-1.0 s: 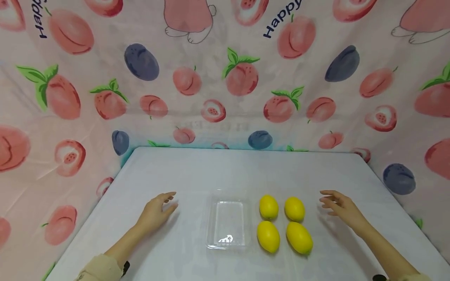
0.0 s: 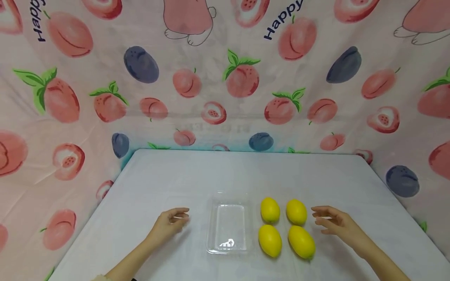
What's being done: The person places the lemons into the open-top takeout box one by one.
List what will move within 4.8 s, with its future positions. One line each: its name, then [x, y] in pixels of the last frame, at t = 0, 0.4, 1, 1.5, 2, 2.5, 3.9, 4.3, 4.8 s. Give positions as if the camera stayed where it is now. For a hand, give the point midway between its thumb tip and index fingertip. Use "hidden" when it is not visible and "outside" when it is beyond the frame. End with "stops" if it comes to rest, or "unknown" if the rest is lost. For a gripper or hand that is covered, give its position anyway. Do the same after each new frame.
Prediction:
yellow lemon: [302, 242] [302, 242] [302, 242] [300, 243] [299, 243] [299, 236] [272, 210] [260, 206] [246, 201]
left hand: [190, 214] [200, 219] [207, 224] [211, 227] [211, 225] [213, 225] [217, 226] stops
right hand: [314, 211] [307, 218] [302, 227] [297, 232] [295, 233] [297, 226] [270, 202] [258, 198] [246, 193]

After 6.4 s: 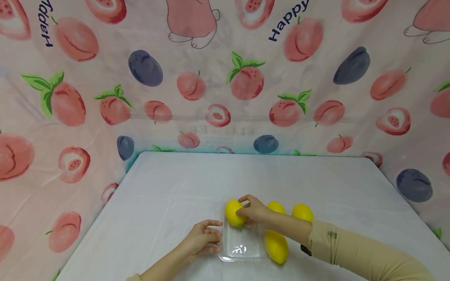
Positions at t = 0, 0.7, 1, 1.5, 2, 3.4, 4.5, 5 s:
right hand: [239, 208] [239, 207] [241, 208] [242, 207] [247, 205] [273, 212] [277, 237] [275, 241]

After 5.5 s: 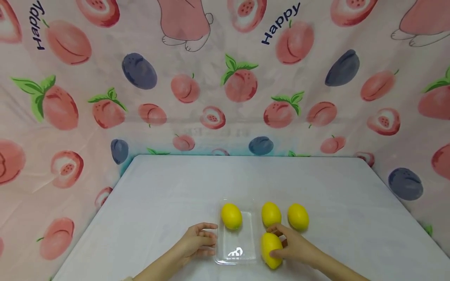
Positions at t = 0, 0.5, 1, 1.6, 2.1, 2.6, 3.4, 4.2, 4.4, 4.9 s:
yellow lemon: [272, 251] [277, 249] [277, 238] [271, 223] [263, 215] [256, 210] [249, 210] [249, 215] stops
right hand: [269, 242] [274, 241] [276, 231] [267, 216] [260, 209] [253, 205] [245, 205] [245, 211] stops

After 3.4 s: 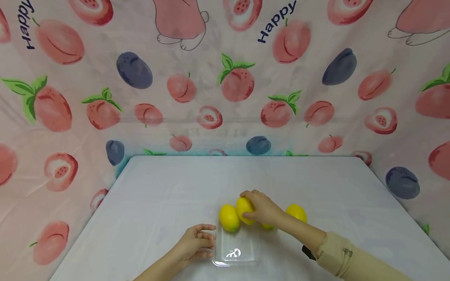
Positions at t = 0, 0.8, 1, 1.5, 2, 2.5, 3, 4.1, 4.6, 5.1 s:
yellow lemon: [268, 221] [268, 221] [268, 221] [268, 221] [268, 221] [268, 221] [268, 221] [270, 218] [267, 216] [270, 212]
right hand: [243, 206] [242, 212] [242, 214] [242, 213] [243, 212] [244, 214] [253, 210] [265, 212] [262, 214] [265, 210]

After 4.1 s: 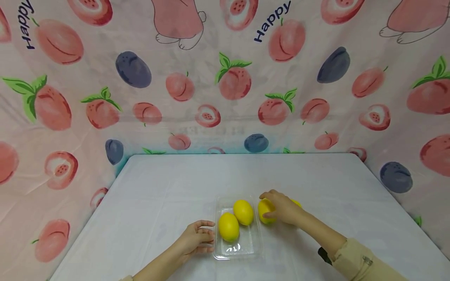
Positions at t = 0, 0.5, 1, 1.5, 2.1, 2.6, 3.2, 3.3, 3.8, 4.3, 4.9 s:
yellow lemon: [267, 211] [265, 209] [267, 205] [263, 207] [251, 219] [247, 233] [233, 240] [230, 239] [226, 239] [228, 242] [230, 239]
right hand: [263, 208] [260, 210] [263, 205] [259, 206] [246, 219] [242, 232] [227, 240] [225, 240] [218, 240] [221, 240] [225, 240]

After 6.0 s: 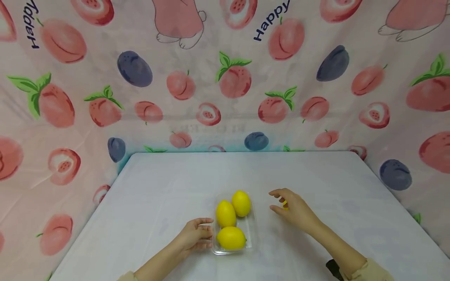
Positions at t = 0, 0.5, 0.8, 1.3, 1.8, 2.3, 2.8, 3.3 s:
yellow lemon: [290, 207] [290, 207] [291, 209] [289, 212] [287, 212] [279, 207] [256, 219] [249, 225]
right hand: [271, 201] [287, 199] [286, 203] [283, 208] [282, 210] [273, 204] [250, 214] [243, 223]

